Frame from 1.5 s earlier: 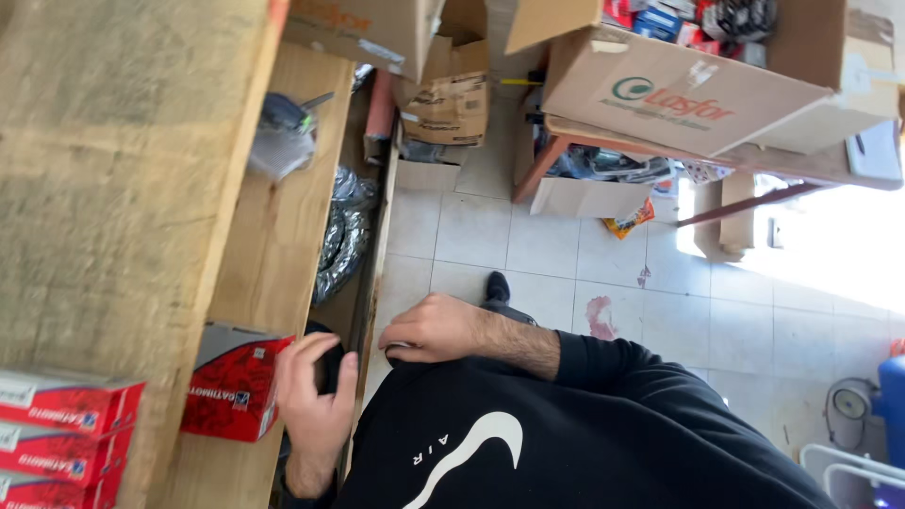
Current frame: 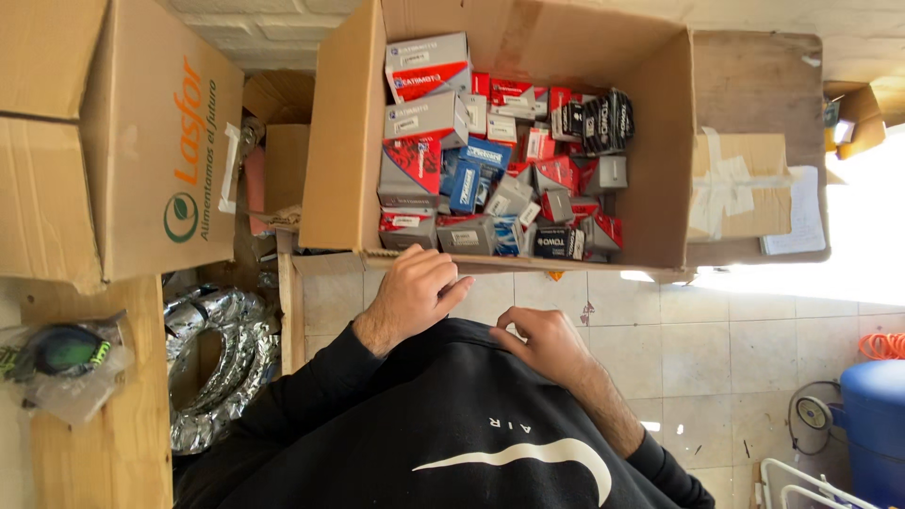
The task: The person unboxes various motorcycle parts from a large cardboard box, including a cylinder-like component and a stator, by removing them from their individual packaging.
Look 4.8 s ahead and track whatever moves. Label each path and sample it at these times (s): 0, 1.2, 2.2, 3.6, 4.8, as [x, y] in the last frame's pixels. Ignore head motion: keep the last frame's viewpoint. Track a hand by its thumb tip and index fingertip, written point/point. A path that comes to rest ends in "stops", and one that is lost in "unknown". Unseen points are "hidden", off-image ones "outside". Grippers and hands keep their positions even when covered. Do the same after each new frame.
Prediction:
grey and red Catimoto carton: [427, 119] [473, 116] [736, 404] [802, 293] [904, 190]
left hand: [473, 278]/[440, 292] [428, 156]/[405, 122] [735, 395]/[717, 364] [731, 294]/[729, 275] [796, 247]/[779, 236]
right hand: [493, 334]/[502, 331] [502, 175]/[535, 113] [713, 375]/[695, 359] [786, 320]/[793, 288] [900, 171]/[861, 160]

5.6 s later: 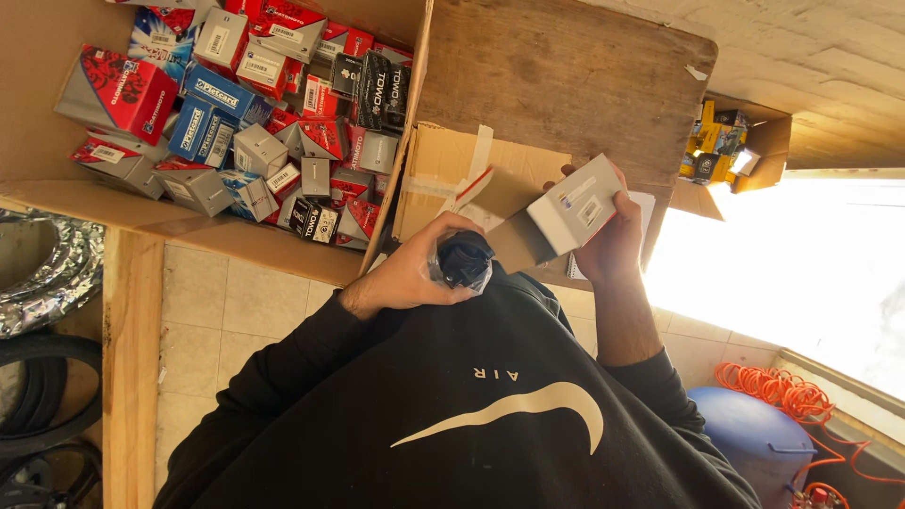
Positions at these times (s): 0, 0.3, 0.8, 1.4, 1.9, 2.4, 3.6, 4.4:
grey and red Catimoto carton: [566, 212] [579, 206] [562, 193] [554, 165] [482, 174] [423, 182] stops
black ignition switch with wires: [462, 260] [456, 269] [448, 263] [436, 257] [411, 240] [406, 237] [410, 277] [387, 365]
clear plastic bag: [461, 269] [454, 278] [446, 276] [435, 267] [410, 252] [405, 248] [414, 284] [385, 370]
left hand: [469, 296]/[479, 235] [463, 299]/[470, 242] [467, 307]/[466, 236] [456, 288]/[446, 241] [442, 267]/[424, 219] [436, 256]/[417, 214] [441, 302]/[424, 253] [403, 393]/[401, 349]
right hand: [615, 198]/[595, 160] [633, 190]/[601, 185] [598, 192]/[627, 147] [592, 153]/[607, 119] [517, 160]/[532, 131] [465, 180]/[481, 133] [502, 287]/[501, 283] [404, 385]/[405, 346]

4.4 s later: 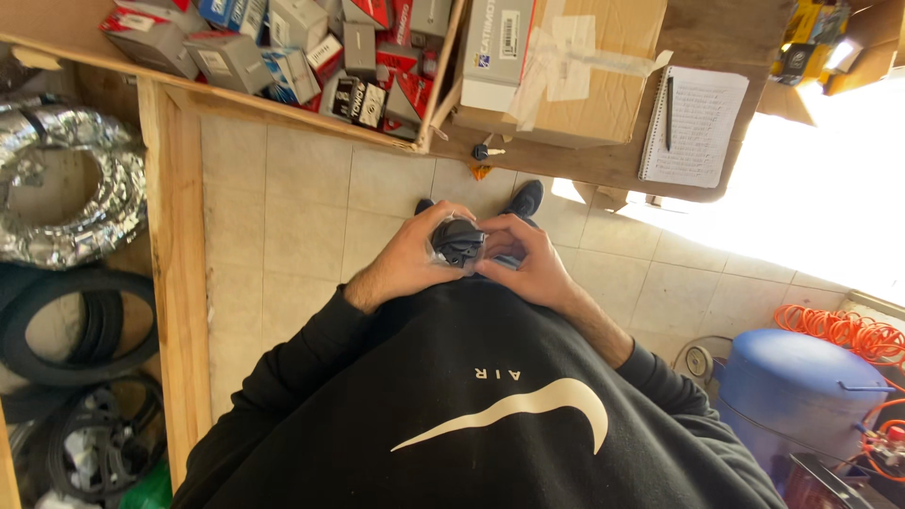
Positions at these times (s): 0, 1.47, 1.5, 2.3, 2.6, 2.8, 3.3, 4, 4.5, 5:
black ignition switch with wires: [457, 242] [437, 206] [439, 206] [614, 153] [700, 84] [677, 89] [620, 99] [556, 104] [536, 85] [550, 76]
clear plastic bag: [455, 247] [435, 210] [437, 210] [575, 165] [603, 159] [585, 172] [614, 80] [480, 72] [465, 90] hidden
left hand: [476, 272]/[473, 221] [452, 235]/[449, 188] [454, 235]/[451, 188] [593, 199]/[588, 126] [636, 195]/[607, 131] [585, 144]/[559, 162] [691, 91]/[688, 39] [548, 116]/[537, 45] [519, 120]/[502, 89] [536, 96]/[557, 61]
right hand: [475, 266]/[475, 224] [486, 158]/[492, 156] [486, 160]/[491, 158] [618, 164]/[617, 120] [752, 47]/[720, 49] [729, 54]/[709, 77] [626, 95]/[593, 111] [485, 119]/[540, 50] [474, 87]/[545, 48] [466, 104]/[517, 30]

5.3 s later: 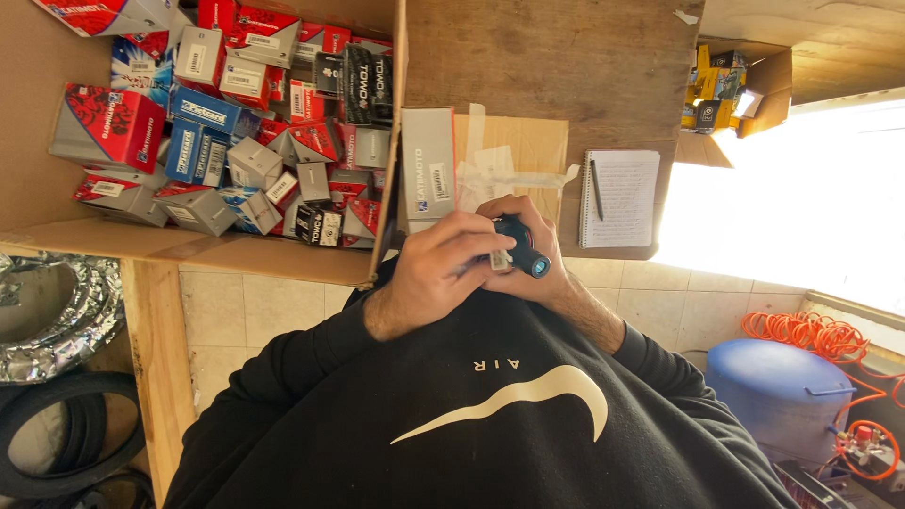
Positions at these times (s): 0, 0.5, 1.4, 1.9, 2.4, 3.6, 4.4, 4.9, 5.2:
black ignition switch with wires: [518, 246] [579, 245] [543, 233] [551, 242] [553, 246] [551, 251] [558, 229] [553, 246] [544, 250]
black-headed keys: hidden hidden [589, 230] [622, 226] [621, 230] [611, 246] [647, 215] [636, 240] [626, 249]
left hand: [510, 266]/[522, 239] [575, 253]/[591, 234] [559, 248]/[563, 224] [566, 260]/[558, 232] [567, 262]/[554, 238] [566, 263]/[547, 245] [563, 255]/[548, 206] [553, 270]/[547, 227] [543, 268]/[526, 237]
right hand: [458, 270]/[484, 214] [518, 271]/[539, 218] [592, 249]/[568, 215] [590, 229]/[601, 209] [591, 229]/[610, 217] [567, 231]/[586, 234] [608, 208]/[623, 205] [609, 237]/[609, 240] [599, 260]/[610, 244]

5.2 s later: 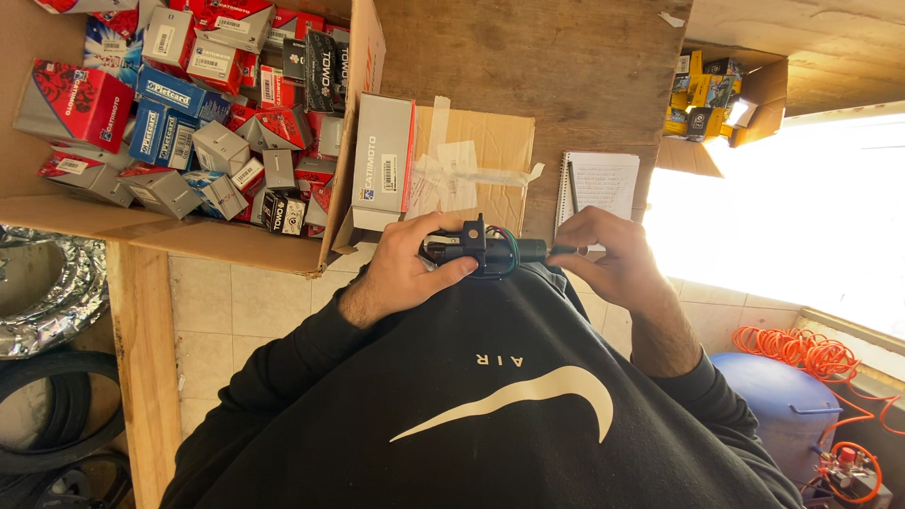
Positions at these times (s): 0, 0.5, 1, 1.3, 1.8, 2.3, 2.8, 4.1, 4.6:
black ignition switch with wires: [484, 247] [484, 253] [488, 257] [489, 256] [484, 255] [446, 232] [461, 233] [549, 321] [552, 355]
clear plastic bag: hidden hidden hidden hidden [441, 285] [404, 284] [411, 260] [476, 322] [479, 366]
black-headed keys: [567, 250] [555, 257] [565, 261] [569, 263] [563, 262] [645, 225] hidden hidden hidden
left hand: [480, 266]/[467, 234] [480, 255]/[468, 243] [482, 257]/[472, 246] [488, 264]/[476, 241] [474, 248]/[466, 248] [429, 229]/[428, 232] [447, 258]/[434, 233] [472, 337]/[467, 336] [430, 363]/[451, 365]
right hand: [540, 260]/[552, 244] [541, 245]/[547, 259] [529, 271]/[544, 240] [553, 262]/[555, 269] [531, 280]/[545, 260] [680, 200]/[669, 218] [456, 284]/[463, 174] [525, 345]/[527, 304] [528, 378]/[525, 346]

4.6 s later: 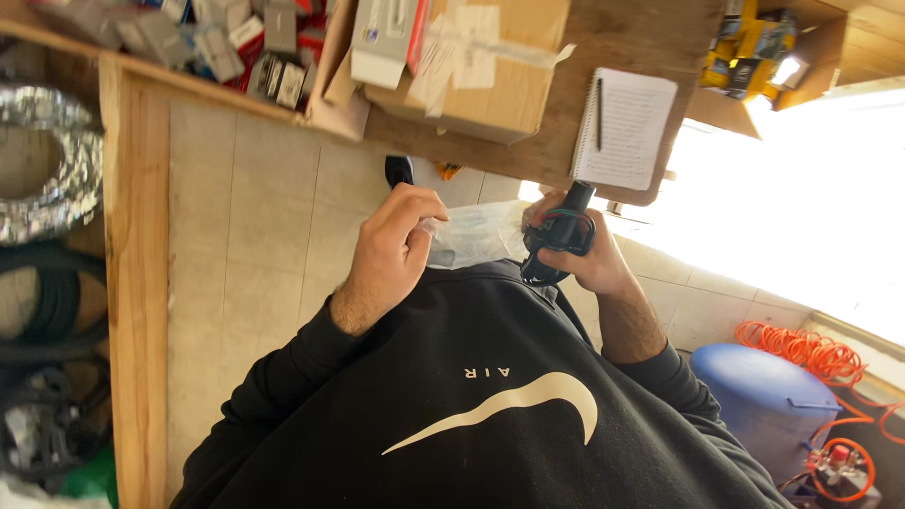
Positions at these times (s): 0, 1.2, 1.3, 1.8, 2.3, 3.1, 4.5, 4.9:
black ignition switch with wires: [561, 235] [281, 355] [256, 367] [236, 367] [214, 331] [224, 294] [213, 320] [202, 322]
clear plastic bag: [478, 235] [186, 322] [161, 333] [191, 336] [177, 305] [217, 278] [209, 318] [204, 318]
black-headed keys: hidden hidden hidden hidden [250, 287] [237, 245] hidden [197, 282]
left hand: [423, 224]/[447, 222] [213, 381]/[206, 394] [195, 388]/[188, 403] [198, 403]/[180, 399] [201, 353]/[184, 335] [233, 314]/[215, 305] [203, 346]/[187, 336] [199, 346]/[206, 333]
right hand: [531, 256]/[532, 226] [273, 369]/[269, 343] [250, 378]/[241, 347] [270, 330]/[279, 348] [235, 299]/[232, 303] [233, 272]/[208, 255] [227, 290]/[207, 286] [207, 299]/[174, 289]

